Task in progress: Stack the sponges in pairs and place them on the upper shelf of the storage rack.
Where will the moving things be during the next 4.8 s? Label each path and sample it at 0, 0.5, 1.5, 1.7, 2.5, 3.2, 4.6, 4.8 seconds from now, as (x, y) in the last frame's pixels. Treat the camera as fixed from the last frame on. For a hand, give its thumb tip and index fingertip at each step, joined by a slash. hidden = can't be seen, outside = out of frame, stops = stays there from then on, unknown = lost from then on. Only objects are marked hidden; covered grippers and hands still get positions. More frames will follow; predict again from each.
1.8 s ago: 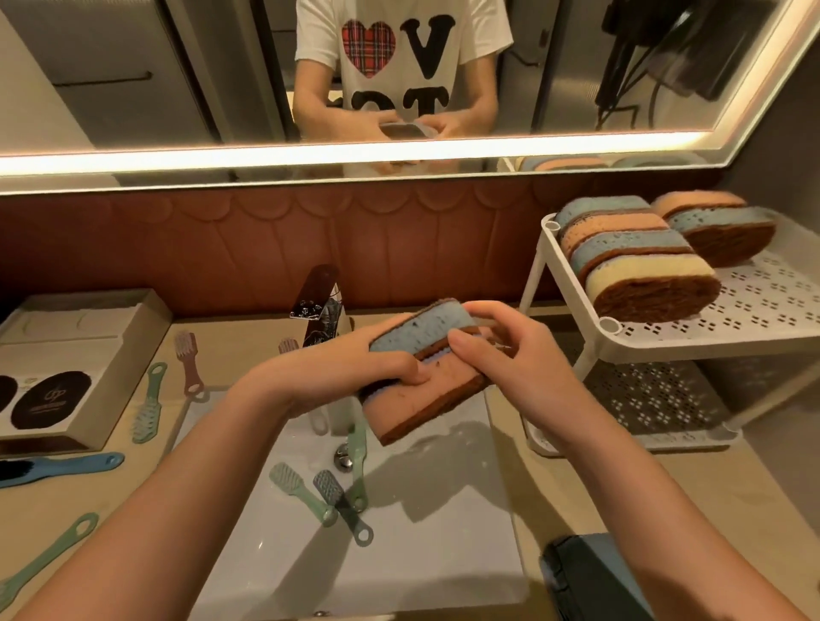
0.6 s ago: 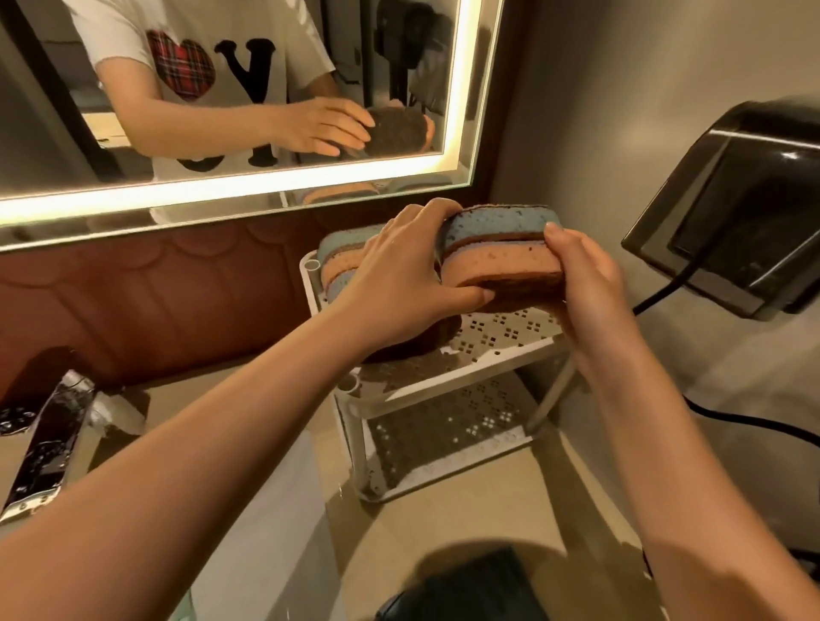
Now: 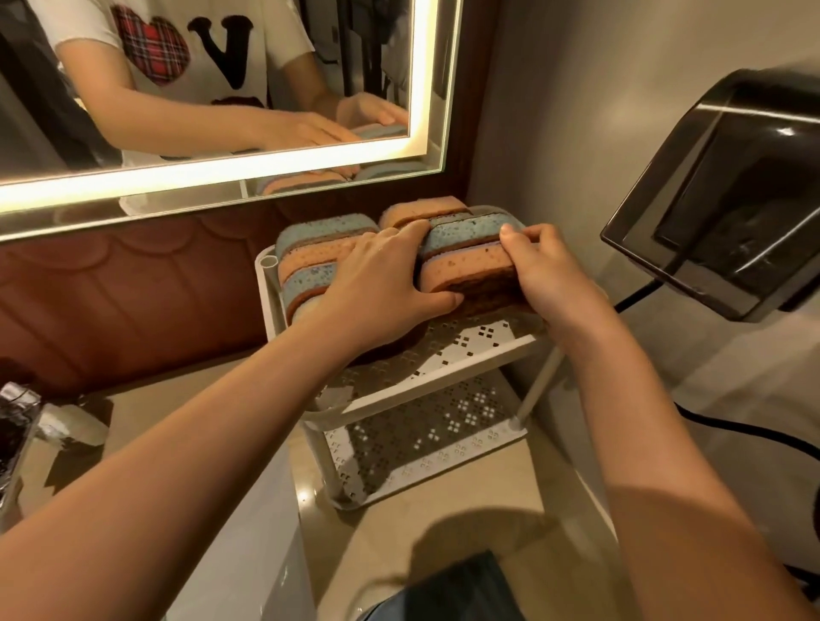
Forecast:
blue and orange sponge pair: (471, 259) (467, 268) (430, 265) stops
left hand: (464, 293)/(437, 213) (462, 281)/(445, 229) (353, 293)/(360, 275) (225, 367)/(252, 351) outside outside unknown
right hand: (505, 220)/(506, 232) (489, 229)/(488, 248) (377, 252)/(375, 250) (255, 314)/(259, 309) outside outside outside outside

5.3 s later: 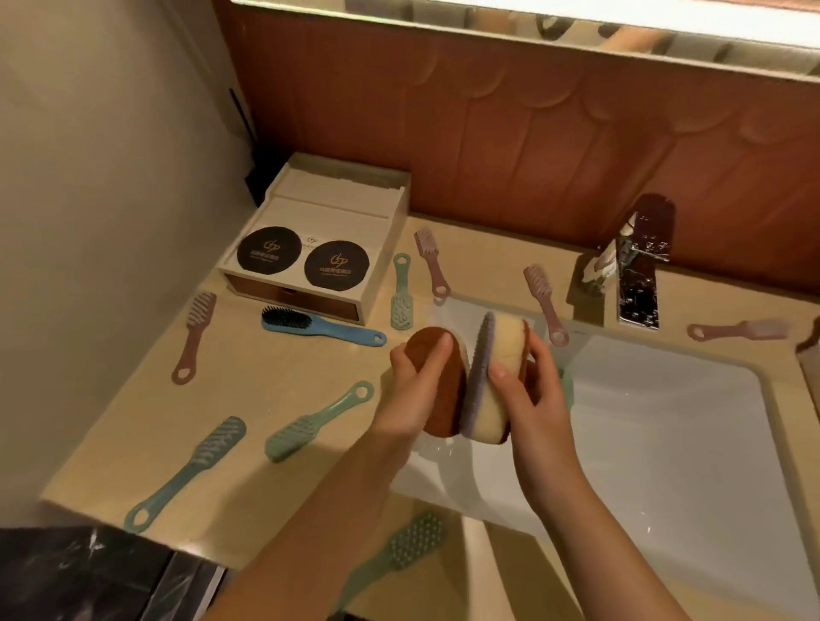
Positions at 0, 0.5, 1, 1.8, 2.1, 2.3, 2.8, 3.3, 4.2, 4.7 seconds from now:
yellow sponge with purple and brown faces: (496, 378) (621, 404) (714, 426) (815, 458) outside outside outside outside outside outside
yellow sponge with purple and brown faces: (437, 380) (564, 395) (667, 409) outside outside outside outside outside outside outside
left hand: (456, 331)/(423, 335) (579, 381)/(554, 361) (666, 400)/(649, 372) outside/(750, 387) outside/(783, 348) outside outside outside outside outside
right hand: (491, 363)/(508, 319) (611, 379)/(627, 339) (690, 388)/(713, 360) outside/(807, 390) outside/(811, 379) outside/(810, 381) outside outside outside outside

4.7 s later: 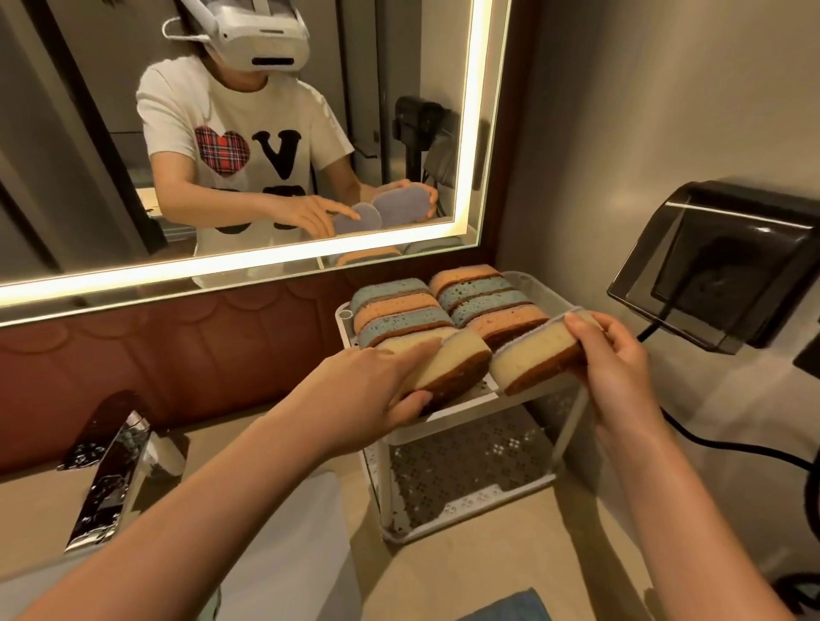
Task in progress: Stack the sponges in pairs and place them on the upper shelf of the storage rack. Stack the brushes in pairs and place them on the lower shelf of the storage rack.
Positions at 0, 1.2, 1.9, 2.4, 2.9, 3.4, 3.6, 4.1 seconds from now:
yellow sponge with purple and brown faces: (538, 353) (535, 345) (523, 355) (548, 336) stops
yellow sponge with purple and brown faces: (448, 365) (449, 379) (449, 378) (433, 384) stops
left hand: (440, 384)/(456, 318) (442, 393)/(437, 328) (441, 383)/(439, 329) (406, 375)/(418, 340) (89, 582)/(132, 536) outside outside outside
right hand: (572, 311)/(568, 306) (557, 307)/(577, 302) (536, 322)/(555, 326) (462, 320)/(466, 308) (143, 586)/(160, 546) outside outside outside

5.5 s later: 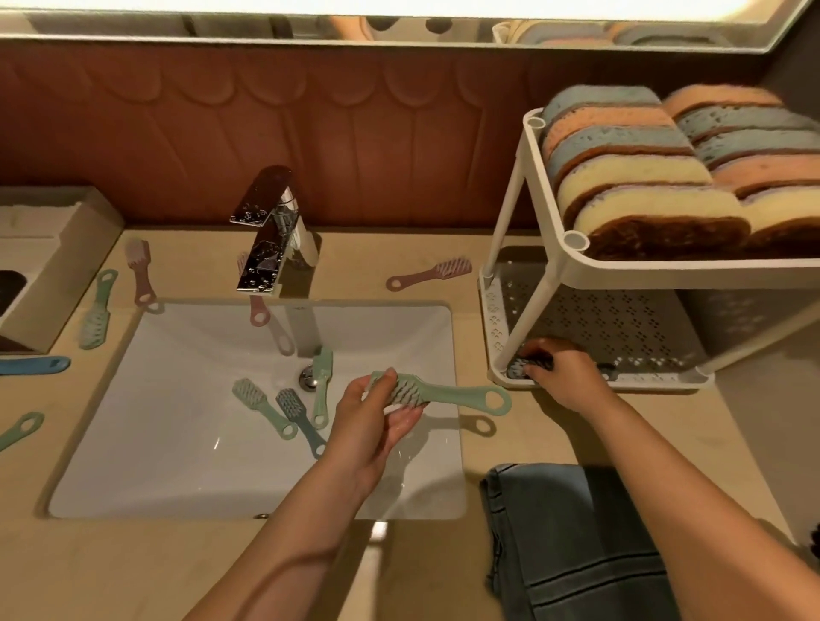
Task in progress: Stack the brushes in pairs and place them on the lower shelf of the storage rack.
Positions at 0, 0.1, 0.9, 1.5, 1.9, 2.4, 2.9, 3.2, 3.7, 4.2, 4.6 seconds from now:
light green brush: (438, 393) (445, 398) (494, 389) (586, 368) (558, 348) (539, 349) stops
pink brush: (429, 274) (429, 274) (429, 274) (429, 274) (429, 274) (429, 274) (429, 274) (429, 274) (429, 274) (417, 285) (387, 323)
left hand: (394, 372)/(394, 373) (399, 374)/(400, 380) (479, 359)/(463, 377) (556, 341)/(538, 298) (542, 316)/(528, 301) (544, 314)/(533, 292) (520, 334)/(506, 311) (406, 389)/(404, 384) (268, 412)/(268, 419) (257, 409)/(259, 416) (269, 411)/(249, 412)
right hand: (525, 365)/(521, 351) (523, 365)/(520, 353) (495, 394)/(490, 365) (588, 372)/(583, 353) (568, 350)/(560, 335) (548, 351)/(537, 342) (543, 371)/(535, 370) (458, 406)/(444, 407) (383, 324)/(391, 286) (382, 309)/(384, 311) (372, 348)/(376, 340)

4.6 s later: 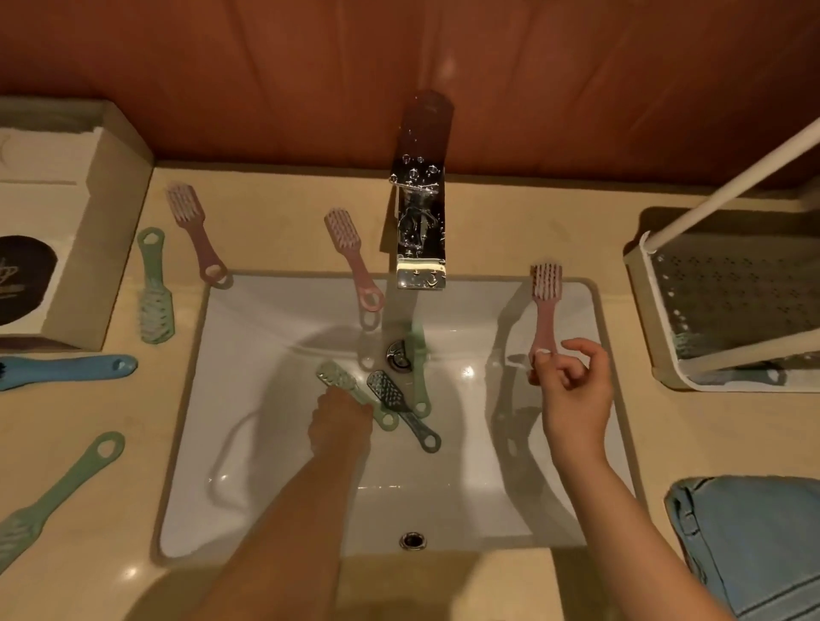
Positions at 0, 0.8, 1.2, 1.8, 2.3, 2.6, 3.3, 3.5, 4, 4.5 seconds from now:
pink brush: (546, 314) (493, 391) (460, 433) (451, 451) (595, 457) (741, 426) (712, 319) (703, 320) stops
light green brush: (355, 393) (333, 407) (343, 421) (383, 405) (531, 423) (592, 412) (621, 388) (619, 394) (646, 402) (738, 429)
left hand: (367, 401)/(340, 399) (340, 410)/(336, 412) (346, 434)/(359, 434) (420, 435)/(411, 420) (566, 421)/(570, 429) (606, 417)/(641, 426) (637, 386)/(671, 388) (635, 393)/(670, 395) (673, 405)/(693, 413) (758, 438)/(788, 483)
right hand: (543, 351)/(562, 346) (542, 430)/(529, 418) (532, 448)/(513, 442) (479, 468)/(474, 432) (602, 468)/(591, 431) (761, 438)/(747, 406) (719, 317)/(706, 303) (697, 320)/(682, 307) (755, 345)/(738, 335) (777, 425)/(819, 406)

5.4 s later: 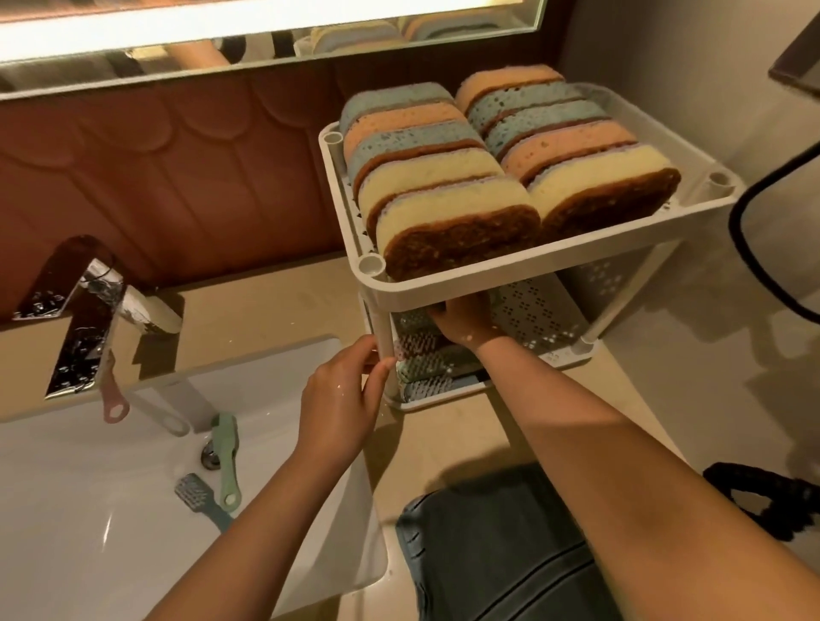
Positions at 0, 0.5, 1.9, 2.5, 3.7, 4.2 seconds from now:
light green brush: (227, 460) (227, 460) (227, 460) (222, 449) (200, 503) (148, 532)
pink brush: (111, 394) (111, 394) (111, 394) (111, 394) (61, 486) (110, 480)
left hand: (395, 352)/(391, 337) (392, 353)/(390, 336) (86, 486)/(106, 485) (94, 452)/(109, 456) (36, 529)/(58, 513) (98, 503)/(119, 519)
right hand: (429, 299)/(435, 289) (416, 310)/(426, 304) (221, 506)/(223, 494) (209, 486)/(225, 475) (188, 533)/(175, 517) (144, 530)/(153, 535)

